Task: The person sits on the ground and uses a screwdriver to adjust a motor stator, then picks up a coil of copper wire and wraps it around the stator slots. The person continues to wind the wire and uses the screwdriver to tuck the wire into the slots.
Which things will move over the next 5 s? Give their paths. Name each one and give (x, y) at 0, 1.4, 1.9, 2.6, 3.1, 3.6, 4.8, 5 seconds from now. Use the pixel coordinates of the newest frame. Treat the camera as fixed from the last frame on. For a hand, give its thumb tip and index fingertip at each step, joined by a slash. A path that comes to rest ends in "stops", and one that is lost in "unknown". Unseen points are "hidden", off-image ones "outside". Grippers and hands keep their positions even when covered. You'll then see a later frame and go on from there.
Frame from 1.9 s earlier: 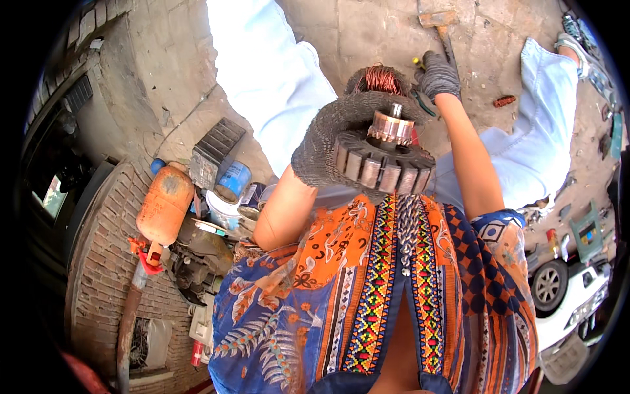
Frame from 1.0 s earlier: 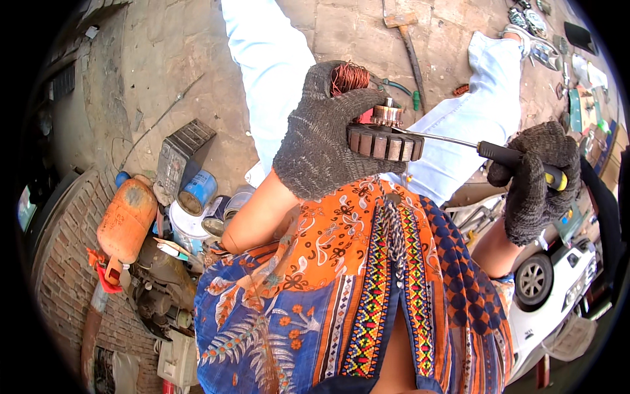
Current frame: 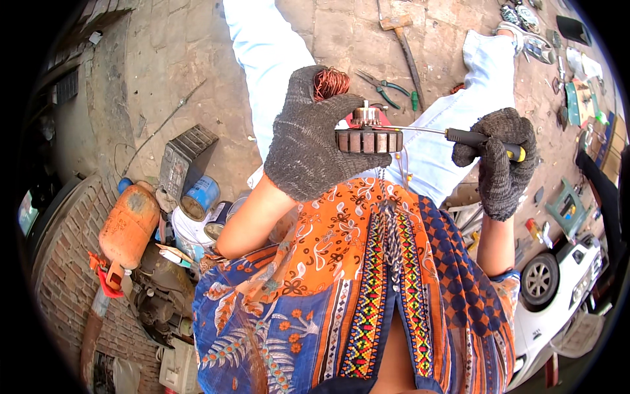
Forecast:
slotted metal motor core: (368, 135) (362, 136) (368, 138) (365, 134) (368, 133) (371, 130) (372, 134) (384, 141)
coil of copper wire: (331, 84) (332, 89) (335, 85) (334, 81) (342, 82) (344, 79) (344, 83) (356, 90)
black and yellow screwdriver: (451, 135) (428, 150) (432, 152) (440, 156) (428, 150) (445, 153) (428, 148) (446, 157)
left hand: (378, 158)/(360, 106) (370, 147)/(349, 109) (369, 165)/(362, 112) (374, 139)/(352, 96) (369, 129)/(354, 95) (368, 123)/(356, 88) (380, 150)/(362, 107) (389, 161)/(379, 109)
right hand: (483, 139)/(489, 125) (448, 169)/(434, 160) (463, 171)/(448, 161) (465, 178)/(455, 160) (453, 167)/(442, 152) (470, 173)/(462, 158) (457, 163)/(441, 156) (477, 174)/(462, 162)

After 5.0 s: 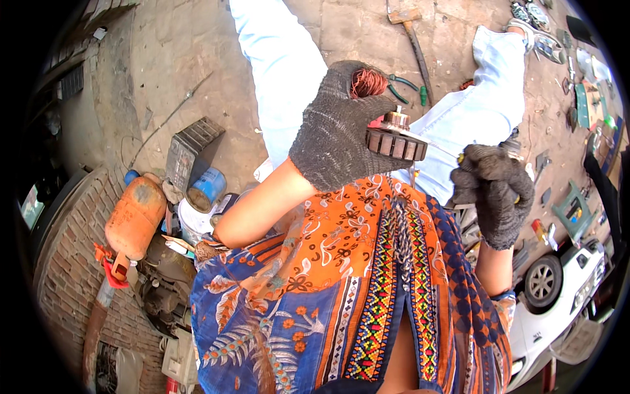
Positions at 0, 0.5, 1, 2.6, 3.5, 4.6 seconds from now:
slotted metal motor core: (397, 139) (392, 132) (381, 136) (296, 141) (299, 145) (302, 134)
coil of copper wire: (368, 84) (362, 75) (348, 75) (351, 112) (348, 105) (358, 112)
black and yellow screwdriver: (461, 159) (452, 158) (489, 149) (434, 165) (433, 156) (416, 148)
left hand: (401, 159)/(392, 105) (401, 143)/(382, 92) (387, 147)/(381, 98) (331, 81)/(363, 70) (323, 108)/(357, 81) (326, 97)/(365, 85)
right hand: (492, 178)/(477, 164) (472, 181)/(462, 170) (516, 182)/(507, 161) (469, 183)/(451, 184) (473, 171)/(457, 160) (467, 157)/(435, 140)

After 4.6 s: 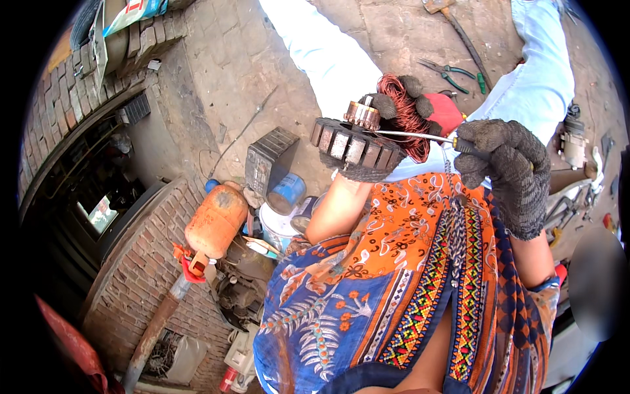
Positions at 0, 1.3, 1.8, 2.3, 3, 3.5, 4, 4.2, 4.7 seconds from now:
slotted metal motor core: (357, 140) (336, 157) (340, 151) (344, 148) (350, 145) (355, 145) (350, 147) (346, 150) (341, 154)
coil of copper wire: (405, 114) (382, 116) (383, 112) (385, 112) (383, 106) (391, 107) (395, 109) stops
black and yellow screwdriver: (457, 143) (431, 169) (447, 162) (445, 161) (444, 162) (446, 162) (443, 167) (439, 170) (437, 167)
left hand: (372, 105)/(407, 87) (347, 120)/(390, 90) (352, 110)/(393, 85) (362, 111)/(394, 86) (350, 113)/(366, 95) (370, 111)/(396, 86) (370, 109)/(400, 81) (370, 108)/(402, 78) (369, 117)/(403, 89)
right hand: (504, 147)/(476, 133) (458, 182)/(430, 165) (470, 174)/(447, 154) (468, 173)/(448, 153) (465, 171)/(444, 152) (469, 176)/(448, 153) (465, 180)/(438, 162) (456, 186)/(432, 166) (449, 184)/(432, 154)

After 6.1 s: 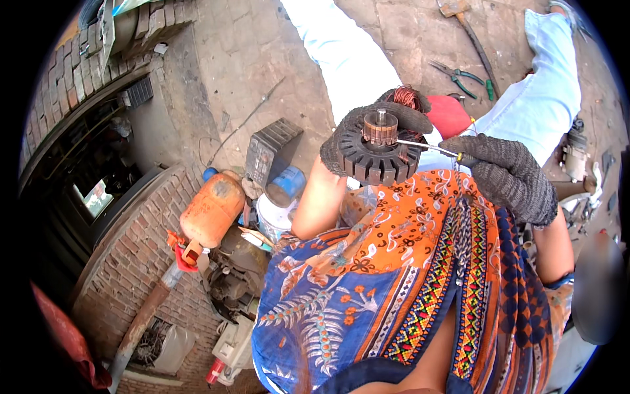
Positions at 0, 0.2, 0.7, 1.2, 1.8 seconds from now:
slotted metal motor core: (379, 152) (378, 143) (382, 135) (381, 140) (397, 131)
coil of copper wire: (405, 99) (393, 93) (381, 94) (376, 98) (403, 92)
black and yellow screwdriver: (460, 157) (460, 153) (453, 143) (448, 146) (465, 133)
left hand: (396, 127)/(416, 111) (391, 125)/(410, 113) (393, 105)/(403, 117) (370, 108)/(382, 116) (404, 104)/(410, 107)
right hand: (479, 170)/(454, 149) (477, 170)/(457, 143) (481, 169)/(461, 140) (479, 193)/(458, 142) (492, 174)/(465, 127)

